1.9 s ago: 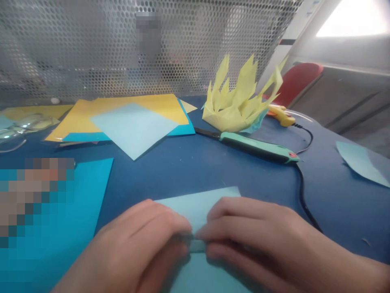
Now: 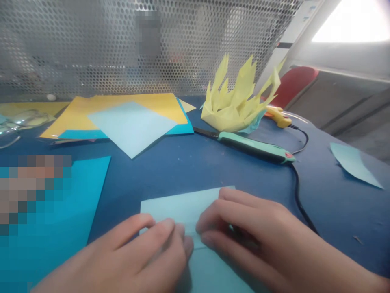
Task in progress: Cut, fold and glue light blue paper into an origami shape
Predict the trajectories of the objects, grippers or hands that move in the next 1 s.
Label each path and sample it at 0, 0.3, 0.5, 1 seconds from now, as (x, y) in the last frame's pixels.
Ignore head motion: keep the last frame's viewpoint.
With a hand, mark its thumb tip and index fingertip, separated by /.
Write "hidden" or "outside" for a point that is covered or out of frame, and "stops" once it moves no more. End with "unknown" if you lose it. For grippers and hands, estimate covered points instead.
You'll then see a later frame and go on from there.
folded light blue origami paper: (193, 238) (196, 238) (195, 239) (198, 246)
right hand: (208, 225)/(206, 241) (217, 226)/(210, 236) (218, 224)/(197, 233) (236, 238)/(202, 233)

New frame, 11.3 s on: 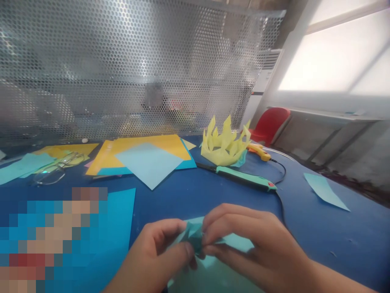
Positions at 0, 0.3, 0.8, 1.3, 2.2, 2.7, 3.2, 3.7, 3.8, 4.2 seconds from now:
folded light blue origami paper: (195, 237) (193, 236) (191, 243) (193, 235) (203, 274) (203, 274) (207, 226) (206, 236) (206, 235) (207, 231)
left hand: (203, 244)/(200, 255) (205, 246)/(195, 242) (200, 247)/(192, 249) (204, 224)/(184, 231) (183, 229)/(183, 230) (165, 205)/(167, 207) (185, 258)/(192, 249) (180, 252)/(190, 240) (178, 252)/(189, 236) (183, 246)/(191, 227)
right hand: (205, 242)/(207, 254) (204, 248)/(206, 260) (201, 254)/(199, 244) (196, 237)/(190, 241) (200, 241)/(191, 232) (200, 282)/(196, 252) (199, 251)/(208, 222) (194, 249)/(180, 229) (195, 247)/(179, 227) (194, 241)/(182, 225)

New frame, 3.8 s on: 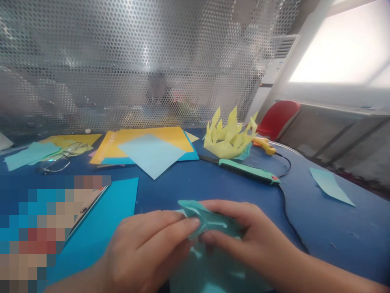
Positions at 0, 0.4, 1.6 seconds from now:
left hand: (180, 236)/(191, 222) (185, 231)/(194, 213) (182, 223)/(194, 221)

